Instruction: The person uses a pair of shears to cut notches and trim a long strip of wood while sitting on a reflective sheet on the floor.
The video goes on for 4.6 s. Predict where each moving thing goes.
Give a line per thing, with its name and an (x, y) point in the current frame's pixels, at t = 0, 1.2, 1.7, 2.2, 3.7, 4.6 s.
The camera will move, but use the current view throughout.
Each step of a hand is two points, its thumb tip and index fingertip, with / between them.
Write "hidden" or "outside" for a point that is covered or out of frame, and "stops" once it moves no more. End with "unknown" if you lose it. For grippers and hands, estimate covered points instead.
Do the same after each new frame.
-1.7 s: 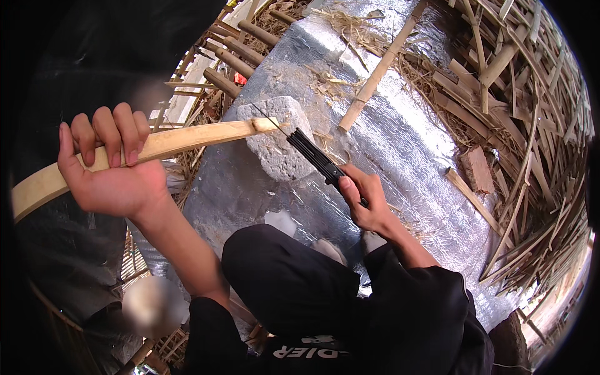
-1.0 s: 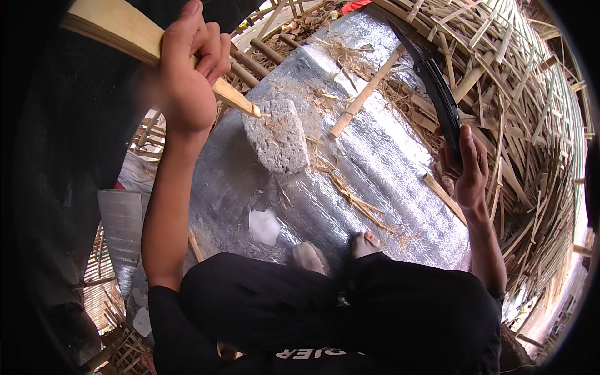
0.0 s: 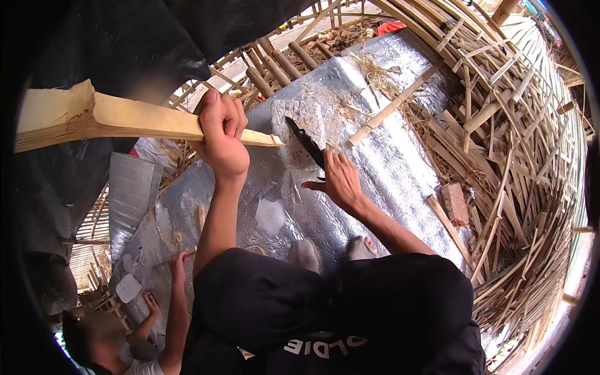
long pale bamboo strip: (211, 130) (276, 115) (266, 118) (252, 121) (211, 114) (238, 62)
black smartphone: hidden hidden (438, 326) (400, 357) hidden hidden
left hand: (211, 91)/(220, 129) (286, 94)/(286, 120) (291, 86)/(290, 113) (266, 88)/(265, 113) (225, 90)/(229, 117) (252, 42)/(250, 69)
right hand: (305, 183)/(325, 156) (372, 329)/(380, 311) (439, 324)/(448, 317) (404, 343)/(407, 355) (534, 286)/(532, 278) (313, 181)/(326, 165)

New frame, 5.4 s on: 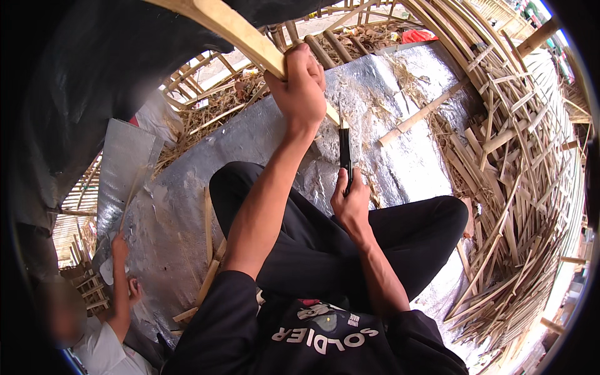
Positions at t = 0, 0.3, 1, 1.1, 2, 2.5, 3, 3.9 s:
long pale bamboo strip: (289, 69) (290, 76) (284, 76) (284, 75) (280, 75) (270, 79) (278, 78) (277, 80)
black multi-tool shears with knife blade: (345, 153) (351, 150) (347, 158) (356, 159) (363, 152) (340, 157) (346, 153) (346, 152)
left hand: (301, 45)/(295, 80) (300, 47)/(294, 83) (294, 44)/(290, 80) (295, 45)/(290, 79) (293, 46)/(286, 80) (278, 47)/(280, 84) (282, 44)/(284, 82) (281, 50)/(286, 87)
right hand: (344, 170)/(347, 179) (360, 164)/(348, 176) (344, 175)/(353, 187) (358, 171)/(358, 187) (362, 168)/(364, 170) (340, 180)/(351, 170) (351, 170)/(352, 168) (350, 171)/(350, 179)

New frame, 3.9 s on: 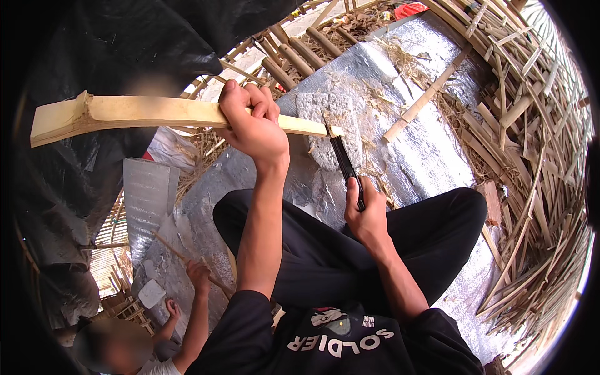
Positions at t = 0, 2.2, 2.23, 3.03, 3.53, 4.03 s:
long pale bamboo strip: (234, 116) (246, 114) (248, 113) (237, 112) (249, 78) (310, 92)
black multi-tool shears with knife blade: (344, 161) (354, 165) (356, 163) (356, 163) (400, 154) (432, 65)
left hand: (228, 84)/(247, 120) (245, 85)/(249, 114) (248, 82)/(250, 112) (231, 76)/(237, 107) (240, 46)/(249, 78) (251, 19)/(269, 43)
right hand: (350, 182)/(353, 189) (348, 183)/(360, 182) (354, 181)/(361, 180) (355, 186)/(360, 181) (423, 176)/(414, 198) (430, 87)/(433, 90)

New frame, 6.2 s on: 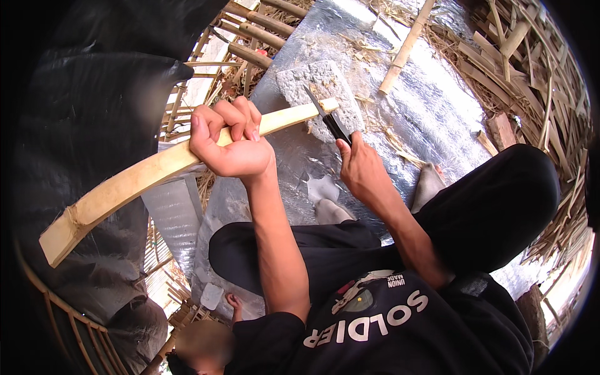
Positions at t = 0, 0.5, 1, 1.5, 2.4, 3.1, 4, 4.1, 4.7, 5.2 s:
long pale bamboo strip: (211, 142) (218, 128) (214, 124) (213, 130) (211, 117) (206, 123) (219, 111) (217, 117) (232, 104) (221, 115)
black multi-tool shears with knife blade: (335, 128) (342, 122) (332, 125) (332, 127) (332, 123) (335, 125) (340, 116) (349, 110) (350, 117) (339, 123)
left hand: (193, 113)/(218, 135) (207, 89)/(237, 119) (197, 93)/(226, 118) (197, 99)/(226, 123) (198, 83)/(225, 110) (190, 91)/(213, 115) (207, 73)/(235, 104) (205, 81)/(233, 111) (223, 69)/(248, 103) (210, 82)/(235, 108)
right hand: (340, 142)/(353, 147) (346, 133)/(359, 143) (331, 137)/(344, 153) (328, 136)/(348, 150) (331, 133)/(343, 153) (335, 137)/(353, 149) (337, 131)/(349, 148) (346, 125)/(348, 140) (350, 129)/(368, 138) (337, 133)/(350, 145)

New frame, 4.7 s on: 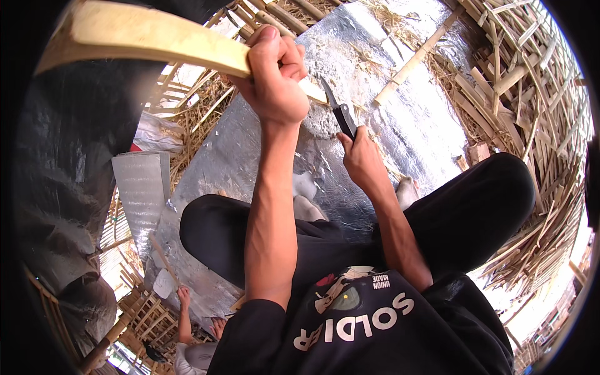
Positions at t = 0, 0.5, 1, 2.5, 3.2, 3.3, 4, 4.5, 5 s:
long pale bamboo strip: (258, 64) (244, 71) (250, 68) (223, 71) (213, 63) (216, 59) (217, 59) (219, 62) (231, 50)
black multi-tool shears with knife blade: (344, 120) (332, 123) (339, 106) (331, 136) (342, 111) (353, 93) (330, 124) (334, 120) (335, 123)
left hand: (264, 29)/(272, 69) (249, 36)/(258, 70) (257, 37)/(264, 73) (221, 44)/(235, 77) (209, 41)/(225, 65) (213, 39)/(230, 65) (207, 36)/(229, 60) (208, 42)/(228, 61) (223, 28)/(244, 61)
right hand: (342, 131)/(356, 143) (330, 132)/(338, 147) (336, 121)/(335, 140) (316, 185)/(340, 137) (363, 124)/(349, 143) (371, 126)/(352, 132) (339, 135)/(339, 155) (346, 130)/(354, 165) (342, 141)/(354, 164)

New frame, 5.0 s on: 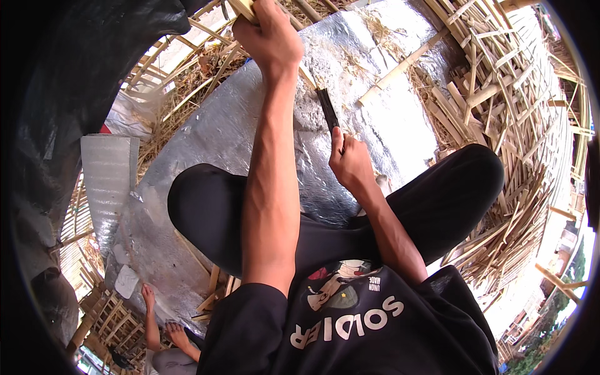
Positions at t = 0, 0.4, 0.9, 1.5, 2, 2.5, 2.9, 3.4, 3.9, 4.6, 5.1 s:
long pale bamboo strip: (260, 19) (261, 17) (265, 21) (299, 62) (292, 57) (291, 68) (293, 72) (288, 63) (229, 20) (344, 49) (369, 67)
black multi-tool shears with knife blade: (329, 112) (354, 87) (344, 87) (386, 93) (332, 110) (345, 101) (357, 88) (361, 100) (390, 97) (415, 83) (399, 82)
left hand: outside/(268, 32) outside/(275, 22) outside/(267, 18) outside/(267, 8) outside/(254, 18) outside/(258, 12) outside/(259, 16) outside/(250, 22) outside/(241, 12) (366, 51)/(360, 61) (385, 81)/(369, 96)
right hand: (334, 129)/(341, 153) (362, 98)/(364, 135) (360, 102)/(356, 139) (387, 122)/(372, 149) (337, 128)/(342, 159) (360, 111)/(360, 147) (377, 100)/(368, 148) (380, 110)/(373, 140) (414, 118)/(401, 147) (430, 108)/(408, 126) (403, 105)/(370, 108)

